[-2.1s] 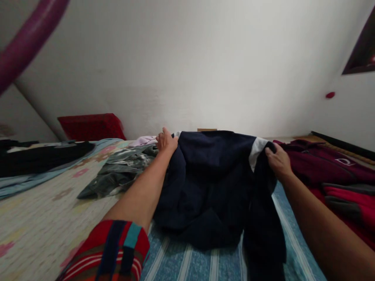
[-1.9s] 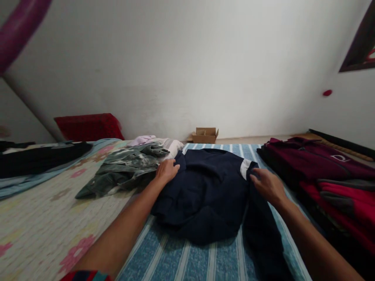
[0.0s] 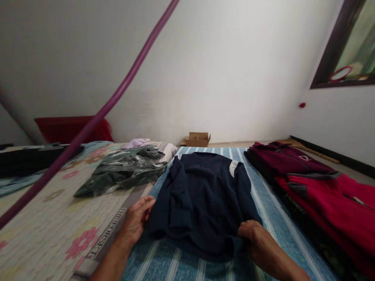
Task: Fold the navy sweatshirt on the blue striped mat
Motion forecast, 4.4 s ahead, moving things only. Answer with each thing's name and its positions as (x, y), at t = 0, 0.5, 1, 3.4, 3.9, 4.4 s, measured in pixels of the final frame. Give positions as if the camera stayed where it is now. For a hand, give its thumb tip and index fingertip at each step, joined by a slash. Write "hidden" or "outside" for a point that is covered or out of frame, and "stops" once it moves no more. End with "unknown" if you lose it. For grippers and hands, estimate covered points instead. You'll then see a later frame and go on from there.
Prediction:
navy sweatshirt: (206, 199) (208, 199) (205, 205) (217, 204) stops
right hand: (255, 251)/(242, 250) (256, 251)/(243, 248) (257, 253)/(246, 256) (249, 169)/(248, 168) (246, 183)/(248, 182) (216, 258)/(212, 244)

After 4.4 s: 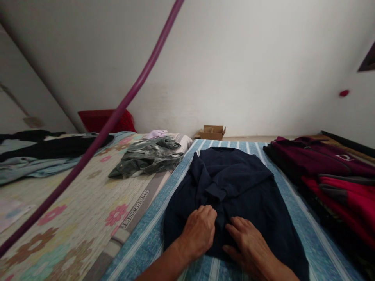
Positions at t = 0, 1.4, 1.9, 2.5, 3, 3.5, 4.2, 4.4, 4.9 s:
left hand: (211, 225)/(217, 221) (171, 197)/(168, 188) unknown
right hand: (229, 246)/(225, 233) (232, 255)/(227, 262) (232, 258)/(225, 263) (229, 259)/(221, 262) (226, 257)/(222, 263) (225, 257)/(222, 263) (259, 259)/(253, 262) (261, 263)/(254, 266) (263, 271)/(257, 271)

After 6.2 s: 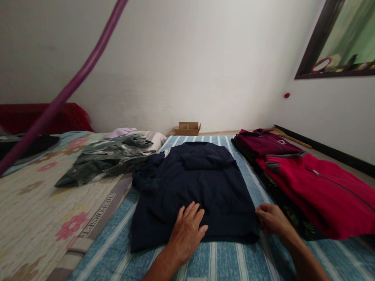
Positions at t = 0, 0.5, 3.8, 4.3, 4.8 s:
left hand: (203, 228)/(205, 212) (137, 206)/(139, 205) (142, 218)/(136, 217) (232, 207)/(227, 193) (250, 225)/(244, 204)
right hand: (255, 211)/(257, 218) (249, 214)/(253, 224) (254, 213)/(254, 201) (256, 215)/(253, 201) (246, 193)/(249, 188)

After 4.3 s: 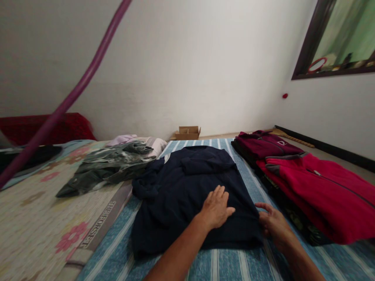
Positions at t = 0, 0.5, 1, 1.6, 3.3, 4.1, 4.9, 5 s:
navy sweatshirt: (197, 195) (197, 195) (197, 191) (197, 189) (194, 186) (195, 179) stops
left hand: (234, 212)/(229, 196) (253, 230)/(246, 208) (253, 231)/(246, 215) (237, 194)/(229, 181) unknown
right hand: (258, 219)/(255, 205) (248, 197)/(251, 191) (243, 179)/(243, 181) (244, 181)/(244, 180) (190, 180)/(191, 182) (195, 169)/(195, 177) (187, 181)/(183, 181) (186, 183)/(182, 182)

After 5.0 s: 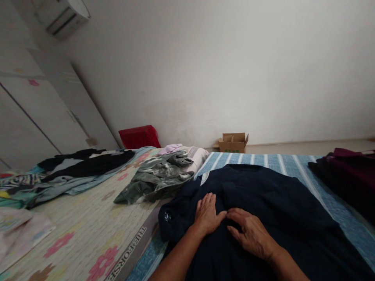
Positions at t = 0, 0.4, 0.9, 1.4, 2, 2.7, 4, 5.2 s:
left hand: (225, 212)/(215, 196) (219, 202)/(213, 193) (213, 167)/(210, 170) (221, 170)/(216, 172) (214, 163)/(212, 165) (214, 165)/(213, 165) (217, 169)/(213, 164) (212, 166)/(210, 163)
right hand: (231, 228)/(224, 220) (225, 240)/(221, 213) (221, 241)/(219, 213) (221, 241)/(219, 212) (220, 240)/(219, 212) (220, 239)/(219, 212) stops

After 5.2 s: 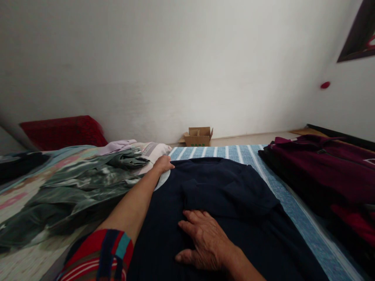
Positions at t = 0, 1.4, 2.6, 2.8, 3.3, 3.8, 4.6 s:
navy sweatshirt: (209, 217) (208, 216) (215, 233) stops
left hand: (173, 167)/(171, 165) (201, 170)/(199, 164) (180, 196)/(179, 185) (182, 199)/(180, 189) (182, 215)/(178, 201) (183, 218)/(179, 201) (181, 230)/(182, 211)
right hand: (174, 265)/(177, 225) (176, 263)/(178, 225) (177, 267)/(181, 224) (177, 272)/(181, 224) outside/(188, 240) outside outside

